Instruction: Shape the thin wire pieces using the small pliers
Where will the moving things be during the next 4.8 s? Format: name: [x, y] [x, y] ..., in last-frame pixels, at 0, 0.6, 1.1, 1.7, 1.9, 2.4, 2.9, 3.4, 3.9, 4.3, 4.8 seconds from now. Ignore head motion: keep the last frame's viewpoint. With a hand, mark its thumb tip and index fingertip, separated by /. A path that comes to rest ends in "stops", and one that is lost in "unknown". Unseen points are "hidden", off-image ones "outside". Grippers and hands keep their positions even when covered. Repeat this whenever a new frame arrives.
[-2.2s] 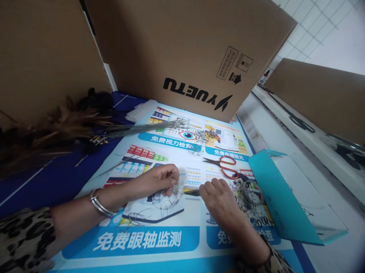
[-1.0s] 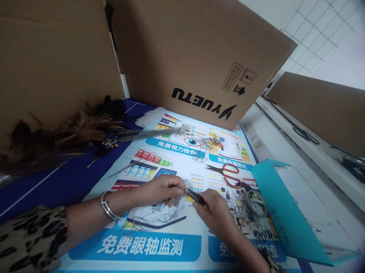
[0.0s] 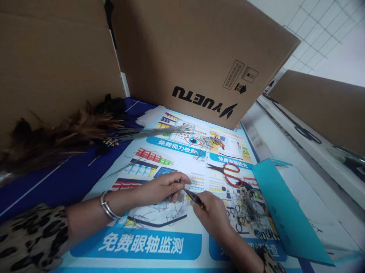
small black and yellow pliers: [196, 199] [201, 196] [201, 196] [205, 193] [206, 191] [197, 201] stops
left hand: [187, 184]/[190, 186] [185, 193]/[188, 189] [186, 191]/[186, 194] [184, 185]/[185, 189] [184, 188]/[186, 192] [183, 192]/[183, 197] [182, 192]/[182, 196] [181, 193]/[181, 198] [181, 192]/[182, 197] [182, 193]/[183, 197] [184, 194]/[184, 198]
right hand: [196, 202]/[199, 207] [198, 199]/[202, 208] [197, 198]/[203, 208] [203, 195]/[202, 198] [204, 194]/[203, 197] [196, 204]/[195, 200] [198, 204]/[196, 200] [197, 206]/[195, 203] [199, 204]/[197, 201] [199, 202]/[198, 200] [197, 201]/[197, 205]

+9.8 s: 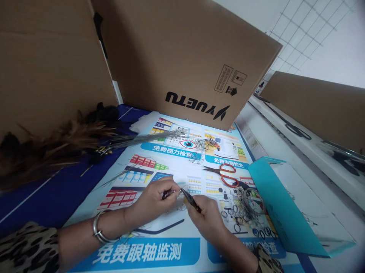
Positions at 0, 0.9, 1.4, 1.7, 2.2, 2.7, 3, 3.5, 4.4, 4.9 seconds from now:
small black and yellow pliers: [192, 202] [192, 202] [194, 204] [194, 204] [200, 196] [196, 200] stops
left hand: [175, 191]/[179, 197] [177, 193]/[178, 198] [179, 196]/[178, 202] [178, 197]/[178, 203] [178, 184]/[178, 189] [179, 186]/[180, 191] [179, 190]/[182, 193] [180, 198]/[183, 196] [180, 201]/[176, 199] [175, 200]/[177, 199]
right hand: [191, 204]/[195, 213] [193, 205]/[192, 208] [195, 207]/[194, 208] [194, 208]/[193, 210] [201, 200]/[204, 206] [198, 203]/[200, 210] stops

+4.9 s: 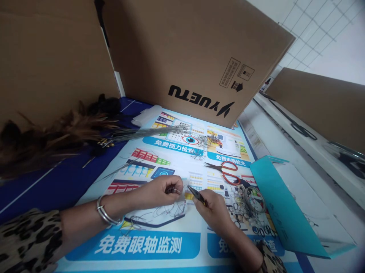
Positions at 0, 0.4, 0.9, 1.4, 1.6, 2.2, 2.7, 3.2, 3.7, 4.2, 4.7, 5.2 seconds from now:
small black and yellow pliers: [199, 196] [198, 197] [197, 198] [197, 198] [197, 198] [197, 199] [196, 200] [199, 197] [195, 193] [196, 191] [196, 188] [201, 185]
bunch of thin wire pieces: [176, 193] [175, 193] [177, 194] [177, 194] [177, 194] [177, 194] [177, 194] [178, 194] [179, 197] [181, 196] stops
left hand: [177, 195]/[179, 194] [178, 194]/[179, 193] [178, 195]/[182, 195] [179, 194]/[181, 194] [181, 195]/[181, 195] [182, 195]/[181, 194] [183, 197]/[182, 194] [183, 195]/[184, 198] [184, 196]/[187, 198] [183, 197]/[186, 199] [182, 199]/[184, 203] [183, 197]/[186, 201]

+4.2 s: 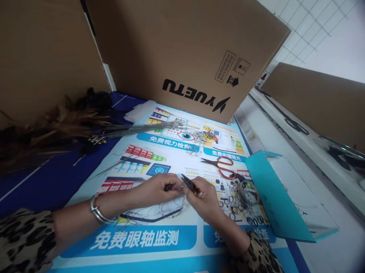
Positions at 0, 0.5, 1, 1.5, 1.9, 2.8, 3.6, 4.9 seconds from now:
small black and yellow pliers: [192, 186] [192, 183] [197, 180] [194, 182] [193, 185] [197, 184] stops
left hand: [179, 192]/[182, 194] [178, 193]/[180, 197] [179, 192]/[182, 195] [174, 194]/[180, 192] [175, 195]/[177, 192] [176, 192]/[180, 194] [181, 196]/[178, 192] [183, 201]/[183, 196]
right hand: [187, 189]/[194, 196] [185, 188]/[186, 191] [190, 185]/[190, 187] [186, 188]/[187, 190] [187, 189]/[188, 192] [189, 188]/[190, 190] stops

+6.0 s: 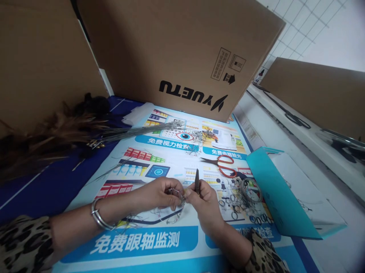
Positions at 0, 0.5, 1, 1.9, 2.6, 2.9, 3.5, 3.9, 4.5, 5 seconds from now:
small black and yellow pliers: [197, 184] [199, 182] [199, 183] [199, 181] [198, 182] [200, 179] [194, 189] [192, 191] stops
bunch of thin wire pieces: [177, 195] [177, 192] [177, 193] [176, 192] [175, 191] [173, 190] [169, 183] stops
left hand: [183, 203]/[182, 198] [182, 197]/[182, 197] [182, 197]/[182, 197] [183, 195]/[182, 196] [182, 194]/[180, 197] [181, 192]/[179, 193] [176, 182]/[177, 185] [175, 184]/[177, 186] [177, 185]/[178, 187] [175, 185]/[175, 188]
right hand: [188, 190]/[190, 191] [190, 188]/[191, 190] [190, 188]/[190, 189] [190, 188]/[191, 189] [189, 188]/[190, 190] [193, 184]/[191, 186] [193, 192]/[192, 190] [191, 193]/[191, 190] [190, 194]/[189, 193] [187, 195]/[189, 200]

